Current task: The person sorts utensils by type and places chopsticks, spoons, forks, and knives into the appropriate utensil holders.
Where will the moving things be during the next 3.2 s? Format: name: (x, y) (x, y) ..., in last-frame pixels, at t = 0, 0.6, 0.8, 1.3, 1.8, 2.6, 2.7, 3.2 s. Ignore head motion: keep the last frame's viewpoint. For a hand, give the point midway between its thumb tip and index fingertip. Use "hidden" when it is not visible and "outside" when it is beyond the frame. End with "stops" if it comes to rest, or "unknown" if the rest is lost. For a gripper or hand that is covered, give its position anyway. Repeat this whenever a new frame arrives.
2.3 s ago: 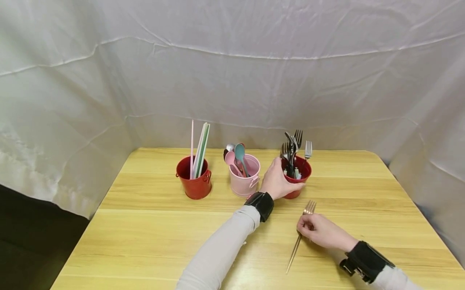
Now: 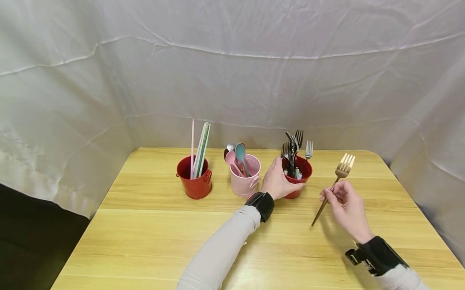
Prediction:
copper-colored metal fork: (331, 191) (326, 191) (327, 186) (338, 143) (318, 149) (305, 161) stops
right hand: (330, 192) (327, 183) (328, 173) (342, 134) (324, 138) (316, 163) (319, 167) unknown

